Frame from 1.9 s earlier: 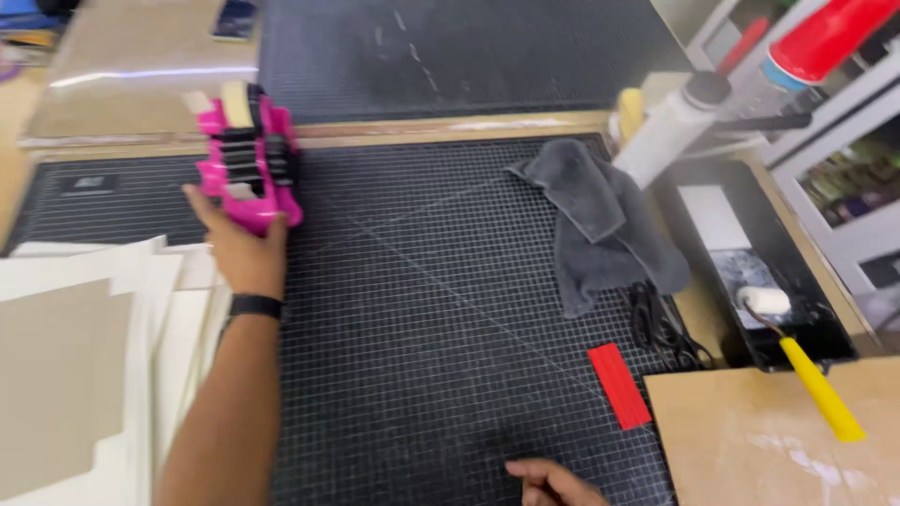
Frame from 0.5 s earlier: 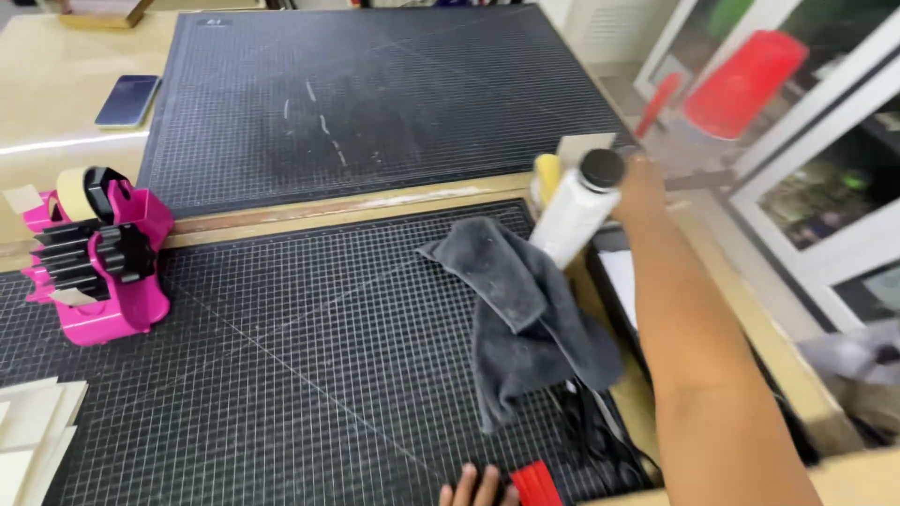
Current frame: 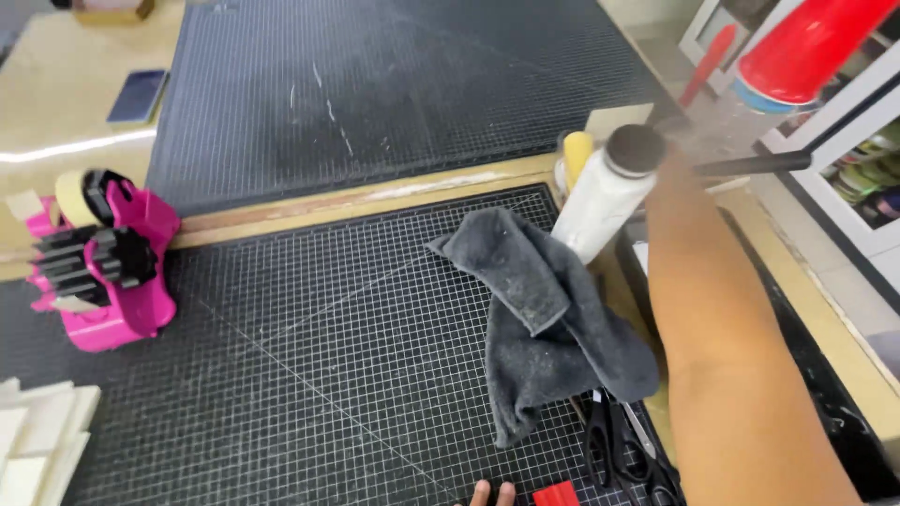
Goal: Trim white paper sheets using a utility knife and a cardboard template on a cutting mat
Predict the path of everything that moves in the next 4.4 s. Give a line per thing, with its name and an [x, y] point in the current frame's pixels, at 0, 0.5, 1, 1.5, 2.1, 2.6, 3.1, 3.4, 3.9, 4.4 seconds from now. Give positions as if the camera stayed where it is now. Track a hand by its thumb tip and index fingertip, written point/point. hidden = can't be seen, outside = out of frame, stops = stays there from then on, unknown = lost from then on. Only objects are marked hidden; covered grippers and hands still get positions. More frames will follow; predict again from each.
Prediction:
blue utility knife: hidden [686, 125] [735, 452] outside outside outside outside outside outside outside
right hand: [618, 158]/[621, 161] [678, 141]/[690, 124] [774, 474]/[810, 393] outside outside outside outside outside outside outside

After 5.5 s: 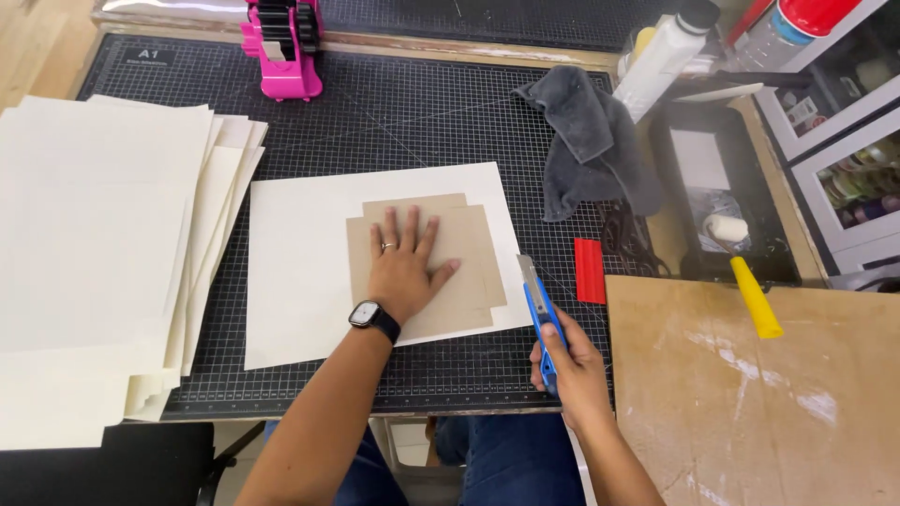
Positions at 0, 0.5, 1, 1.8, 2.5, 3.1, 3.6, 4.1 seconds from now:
blue utility knife: [543, 320] [520, 259] [506, 239] [501, 238] [515, 295] [531, 350] [527, 353] [513, 353]
left hand: [456, 264]/[434, 217] [487, 256]/[475, 222] [486, 256]/[474, 224] stops
right hand: [546, 328]/[542, 303] [514, 268]/[527, 252] [501, 257]/[505, 221] [502, 259]/[502, 224] [518, 324]/[516, 282] [533, 391]/[534, 340] [523, 389]/[533, 338] [509, 388]/[519, 341]

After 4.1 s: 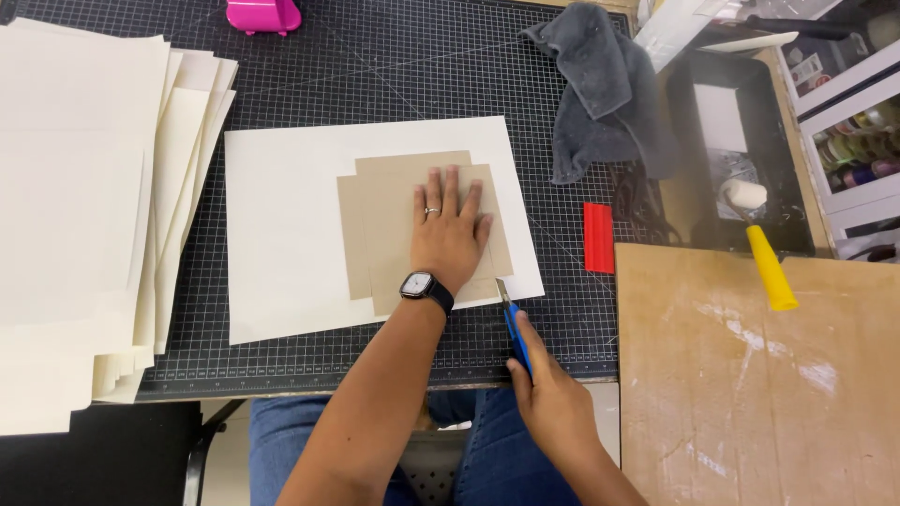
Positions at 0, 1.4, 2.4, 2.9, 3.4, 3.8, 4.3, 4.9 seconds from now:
blue utility knife: [516, 330] [542, 345] [472, 364] [464, 341] [538, 336] [552, 265] [538, 203] [520, 167]
white paper sheet with brown cardboard template: [381, 225] [383, 231] [414, 235] [414, 235] [421, 230] [425, 226] [404, 227] [391, 207]
left hand: [489, 217]/[477, 182] [415, 326]/[415, 300] [431, 282]/[429, 249] [430, 282]/[429, 249] [407, 227]/[402, 198] [395, 211]/[387, 184] [358, 258]/[356, 229] [345, 206]/[320, 174]
right hand: [511, 367]/[522, 318] [533, 372]/[547, 317] [472, 395]/[473, 341] [481, 395]/[471, 341] [525, 358]/[544, 310] [544, 267]/[549, 261] [532, 206]/[539, 202] [513, 168]/[521, 166]

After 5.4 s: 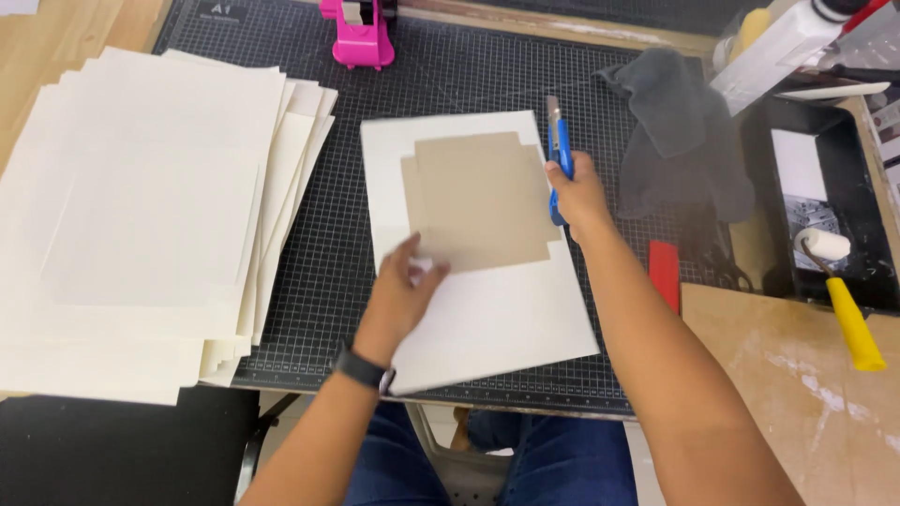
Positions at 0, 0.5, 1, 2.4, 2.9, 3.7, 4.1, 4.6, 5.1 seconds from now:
blue utility knife: [560, 157] [427, 140] [536, 229] [531, 263] [548, 330] [577, 419] [573, 387] [541, 364] [539, 364]
white paper sheet with brown cardboard template: [475, 236] [473, 272] stops
left hand: [448, 266]/[418, 239] [542, 370]/[533, 327] [503, 258]/[500, 229] stops
right hand: [550, 162]/[558, 160] [435, 165]/[437, 148] [532, 251]/[539, 212] [534, 294]/[534, 255] [552, 366]/[552, 321] [578, 462]/[580, 405] [569, 425]/[580, 368] [536, 395]/[545, 344] [534, 394]/[545, 343]

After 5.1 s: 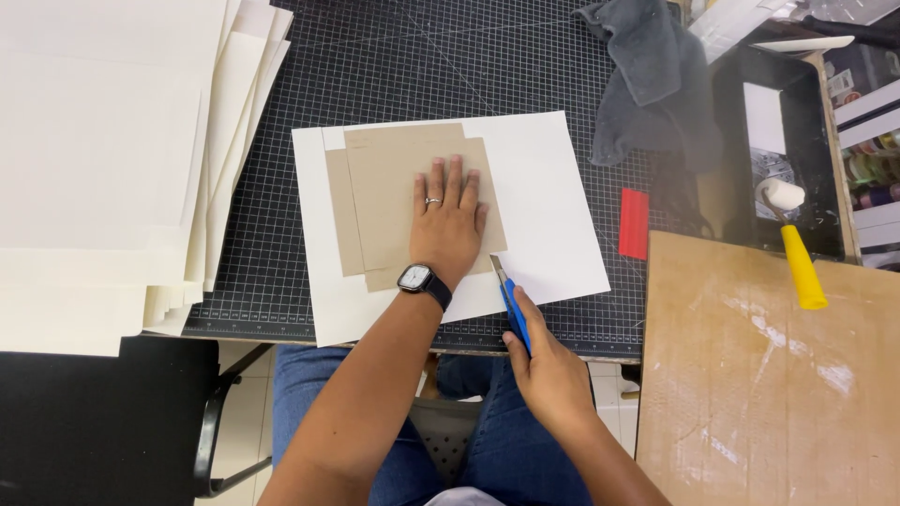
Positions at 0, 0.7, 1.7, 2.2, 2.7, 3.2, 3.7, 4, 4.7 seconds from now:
blue utility knife: [513, 309] [510, 307] [538, 376] [514, 215] [502, 179] [468, 143] [410, 306] [406, 304] [441, 342]
white paper sheet with brown cardboard template: [444, 219] [444, 219] [444, 219] [446, 217] [446, 213] [425, 177] [429, 171] stops
left hand: [484, 205]/[473, 172] [484, 205]/[473, 171] [482, 204]/[476, 174] [410, 306]/[401, 273] [406, 308]/[397, 278] [421, 286]/[417, 264] [349, 238]/[343, 200] [349, 239]/[342, 201] [359, 245]/[344, 200]
right hand: [507, 338]/[519, 289] [505, 336]/[514, 287] [540, 418]/[540, 360] [502, 224]/[531, 188] [491, 179]/[516, 147] [461, 149]/[476, 110] [414, 336]/[408, 284] [412, 336]/[406, 286] [458, 384]/[444, 330]

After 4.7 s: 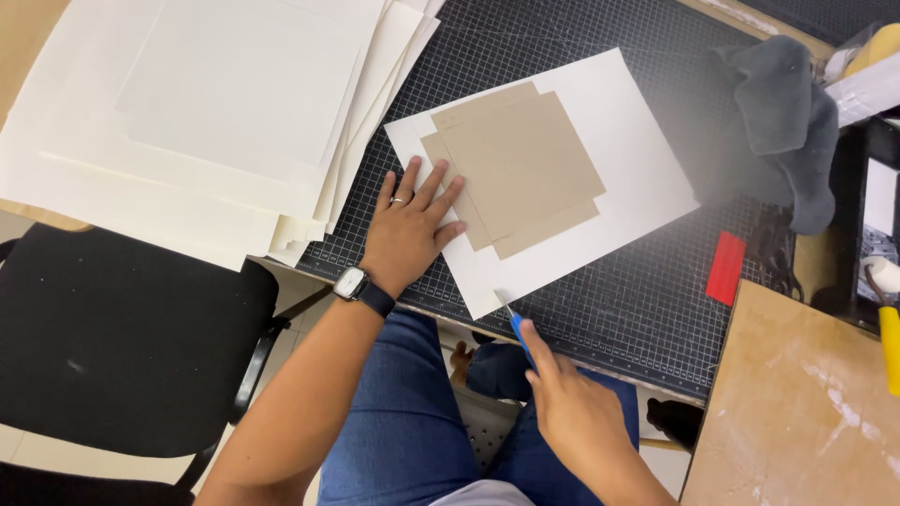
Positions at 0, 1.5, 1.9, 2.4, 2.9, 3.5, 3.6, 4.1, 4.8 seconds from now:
blue utility knife: [522, 335] [744, 226] [705, 227] [827, 236] [768, 246] [665, 255] [745, 236] [758, 225] [525, 301]
red plastic squeegee: [726, 267] [727, 232] [720, 225] [783, 261] [807, 267] stops
white paper strip: hidden [462, 207] [454, 231] [450, 231] [459, 243] [621, 249] [704, 212] [801, 179] [776, 188]
left hand: [463, 225]/[460, 179] [487, 298]/[488, 252] [449, 217]/[411, 125] [438, 215]/[408, 97] [435, 212]/[422, 138] [554, 224]/[557, 152] [539, 218]/[543, 160] [487, 222]/[492, 199] [489, 232]/[489, 198]
right hand: [531, 378]/[527, 324] [722, 249]/[753, 240] [691, 252]/[721, 237] [792, 260]/[826, 246] [728, 261]/[755, 257] [616, 274]/[636, 269] [688, 248]/[708, 250] [720, 234]/[737, 235] [525, 324]/[521, 275]

